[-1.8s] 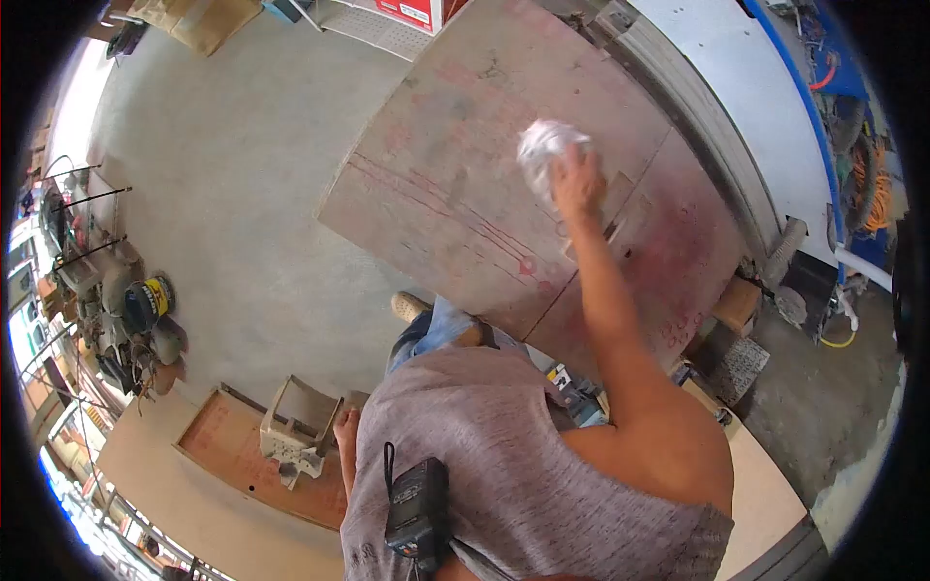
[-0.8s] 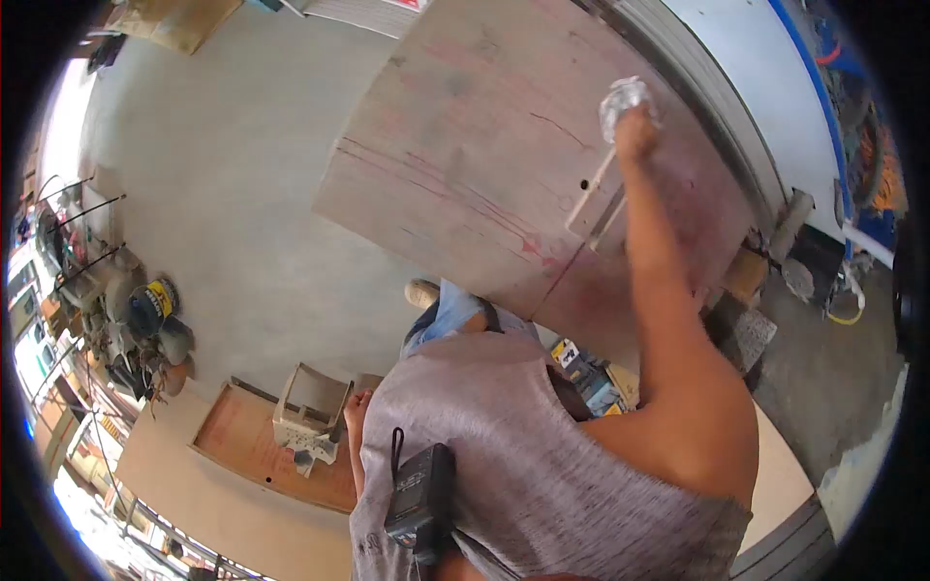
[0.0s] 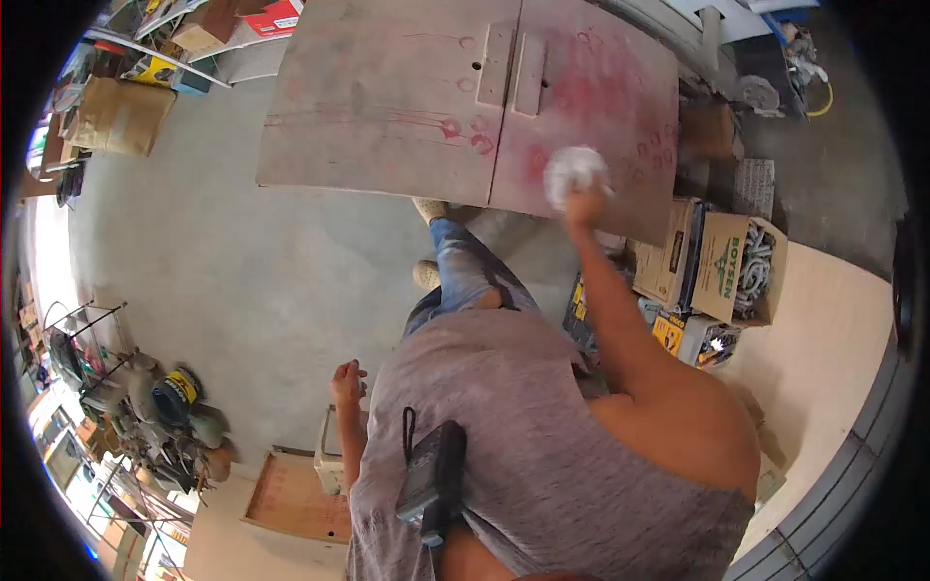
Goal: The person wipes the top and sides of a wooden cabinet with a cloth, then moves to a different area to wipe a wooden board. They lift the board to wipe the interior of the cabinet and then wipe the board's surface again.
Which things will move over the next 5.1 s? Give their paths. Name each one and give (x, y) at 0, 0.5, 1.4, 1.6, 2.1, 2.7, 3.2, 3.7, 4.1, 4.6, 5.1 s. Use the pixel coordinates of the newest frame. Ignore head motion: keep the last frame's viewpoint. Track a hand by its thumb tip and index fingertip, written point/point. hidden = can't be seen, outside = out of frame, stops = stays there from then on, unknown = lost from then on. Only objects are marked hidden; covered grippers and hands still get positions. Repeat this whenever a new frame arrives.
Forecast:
white cloth: (575, 174) (554, 186) (658, 61) (593, 13) (622, 158) (620, 323) (826, 367) (783, 278) (768, 279) (789, 284) (779, 255)
left hand: (354, 360)/(357, 364) (362, 354)/(362, 361) (463, 209)/(454, 218) (453, 220)/(443, 230) (472, 183)/(460, 193) (432, 201)/(425, 201) (496, 204)/(489, 204) (560, 223)/(553, 222) (561, 226)/(554, 225) (545, 240)/(539, 241) (532, 241)/(529, 238)
right hand: (572, 179)/(595, 173) (559, 196)/(569, 182) (656, 59)/(662, 64) (590, 11)/(599, 14) (697, 122)/(696, 128) (625, 324)/(615, 326) (820, 375)/(820, 380) (784, 288)/(787, 294) (774, 283)/(776, 280) (791, 293)/(793, 293) (786, 265)/(782, 262)

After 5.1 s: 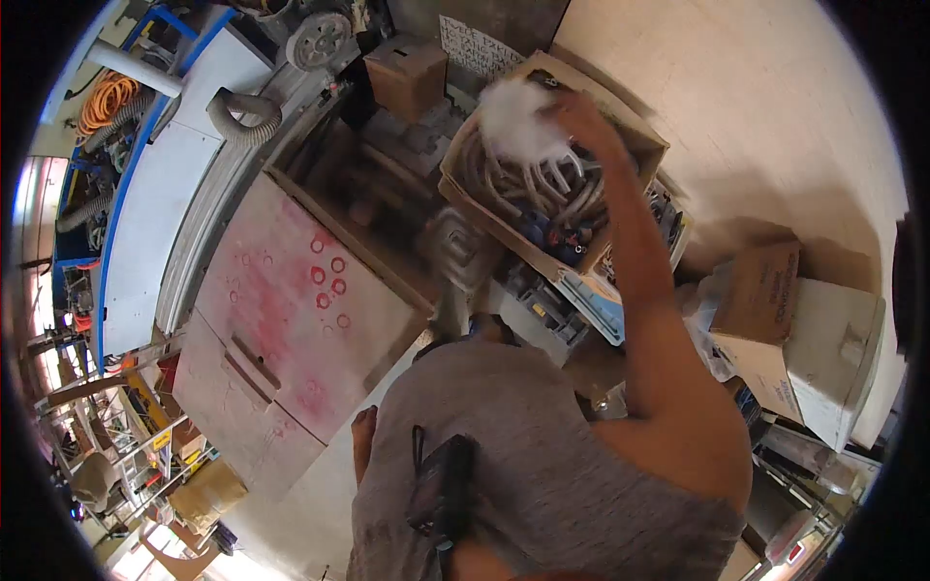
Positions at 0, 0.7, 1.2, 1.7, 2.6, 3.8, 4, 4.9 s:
white cloth: (520, 122) (580, 24) (647, 84) (633, 179) (795, 153) (833, 171) (581, 215) (423, 380)
left hand: (377, 414)/(376, 412) (380, 410)/(382, 412) (375, 406)/(376, 403) (366, 440)/(368, 441) (387, 433)/(386, 431) (397, 418)/(397, 418) (409, 411)/(407, 410) (421, 394)/(419, 392)
right hand: (542, 118)/(545, 112) (585, 40)/(590, 19) (661, 100)/(666, 70) (684, 193)/(691, 169) (732, 135)/(751, 133) (762, 135)/(772, 134) (606, 229)/(605, 216) (540, 155)/(532, 145)

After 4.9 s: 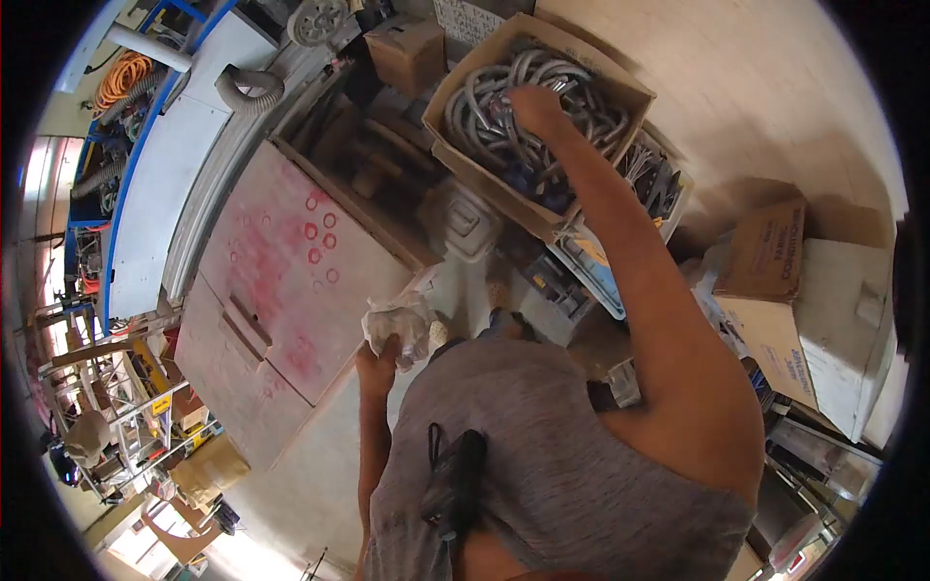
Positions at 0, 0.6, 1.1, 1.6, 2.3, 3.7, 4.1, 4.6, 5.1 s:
white cloth: (398, 325) (409, 323) (455, 282) (689, 170) (650, 236) (769, 521) (644, 379) (735, 499) (814, 426)
fabric conditioner cardboard box: (761, 305) (761, 305) (761, 305) (761, 305) (761, 305) (761, 305) (761, 305) (761, 305) (758, 340)
white foam cooler: (846, 331) (846, 331) (846, 331) (846, 331) (846, 331) (846, 331) (846, 331) (846, 331) (836, 354)
left hand: (394, 338)/(394, 339) (403, 335)/(401, 335) (443, 289)/(441, 289) (447, 306)/(446, 299) (445, 314)/(443, 307) (554, 358)/(546, 349) (705, 338)/(700, 325) (799, 267)/(773, 247) (797, 314)/(809, 290)
right hand: (520, 105)/(513, 98) (586, 63)/(585, 59) (492, 285)/(476, 254) (688, 200)/(694, 198) (661, 260)/(660, 252) (779, 474)/(775, 489) (655, 382)/(662, 376) (746, 486)/(744, 485) (814, 417)/(812, 414)

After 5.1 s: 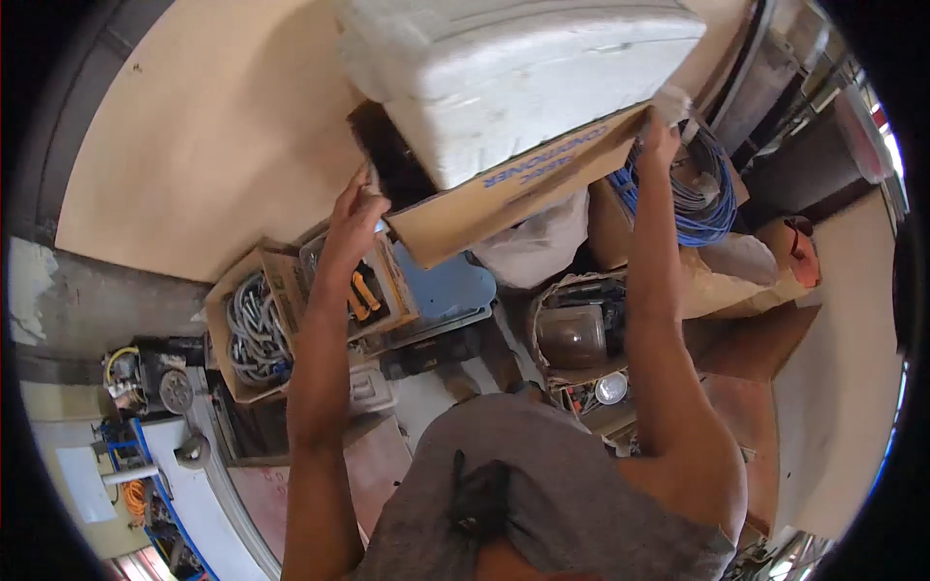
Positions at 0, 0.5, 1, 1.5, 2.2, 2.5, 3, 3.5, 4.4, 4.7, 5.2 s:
white cloth: (670, 106) (664, 112) (724, 241) (448, 344) (586, 287) (445, 354) (475, 352) (474, 375) (477, 425) (487, 449) (501, 484)
fabric conditioner cardboard box: (516, 189) (502, 180) (496, 176) (494, 172) stops
white foam cooler: (516, 76) (513, 86) (445, 96) (441, 85) (506, 37) stops
left hand: (376, 198)/(367, 166) (364, 171)/(353, 147) (368, 171)/(352, 158) (354, 190)/(362, 193) (386, 401)/(384, 395) (389, 397)/(383, 390) (418, 458)/(413, 453) (392, 469)/(392, 469) (371, 496)/(387, 506) (432, 549)/(440, 554) (436, 580)/outside
right hand: (650, 107)/(655, 105) (646, 107)/(650, 102) (693, 218)/(701, 219) (469, 335)/(464, 326) (594, 289)/(593, 280) (456, 354)/(449, 336) (480, 340)/(478, 332) (485, 369)/(482, 358) (482, 424)/(486, 408) (531, 466)/(536, 449) (495, 485)/(496, 470)

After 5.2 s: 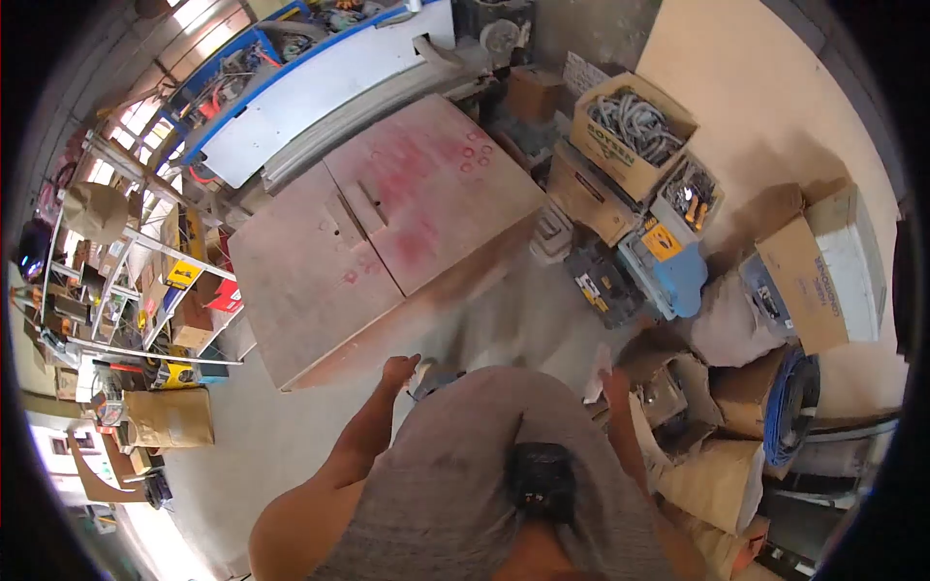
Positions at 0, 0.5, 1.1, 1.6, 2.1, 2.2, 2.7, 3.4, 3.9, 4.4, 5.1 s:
white cloth: (597, 378) (443, 214) (426, 209) (487, 133) (517, 85) (514, 88) (537, 83) (543, 92) (537, 90) (524, 101) (495, 131)
left hand: (418, 357)/(413, 371) (346, 383)/(349, 395) (346, 328)/(344, 346) (436, 128)/(434, 129) (451, 108)/(443, 100) (452, 105)/(444, 96) (451, 107)/(443, 98) (450, 108)/(443, 99) (450, 106)/(444, 98) (451, 110)/(443, 102) (443, 124)/(444, 116)
right hand: (600, 371)/(608, 366) (471, 261)/(476, 237) (422, 236)/(431, 205) (493, 138)/(492, 130) (515, 82)/(519, 79) (511, 85)/(514, 83) (535, 78)/(543, 75) (532, 81)/(539, 82) (534, 79)/(537, 74) (519, 91)/(523, 89) (501, 150)/(497, 139)

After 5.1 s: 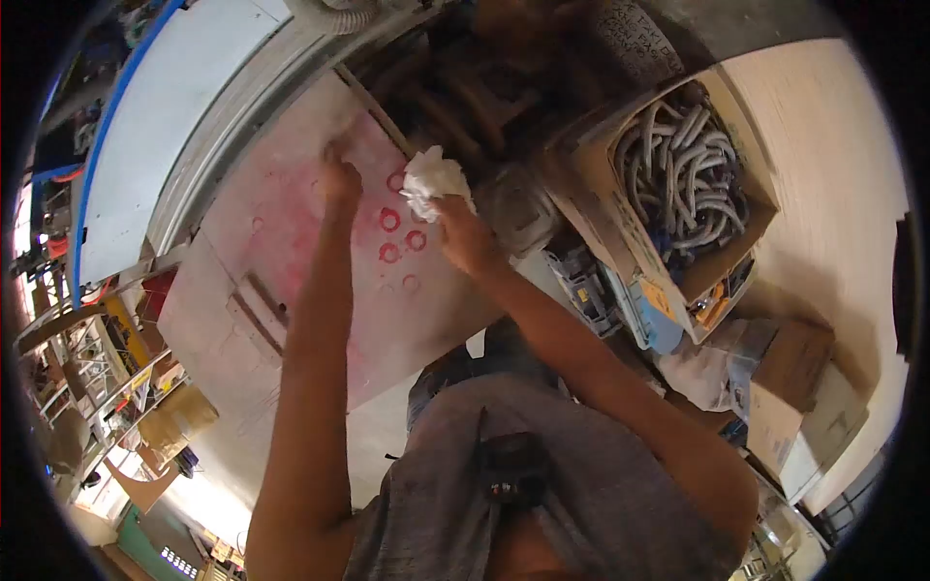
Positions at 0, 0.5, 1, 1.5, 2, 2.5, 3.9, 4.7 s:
white cloth: (434, 182) (476, 266) (374, 331) (388, 305) (464, 212) (439, 311) (374, 394) (297, 435)
left hand: (344, 157)/(343, 139) (363, 353)/(359, 334) (342, 385)/(337, 373) (419, 449)/(425, 446) (398, 443)/(400, 438) (405, 449)/(407, 443) (431, 458)/(438, 454) (466, 498)/(470, 494)
right hand: (443, 226)/(438, 203) (494, 296)/(494, 285) (394, 343)/(378, 317) (407, 319)/(389, 295) (480, 219)/(479, 197) (455, 332)/(446, 308) (381, 393)/(365, 383) (301, 440)/(290, 430)

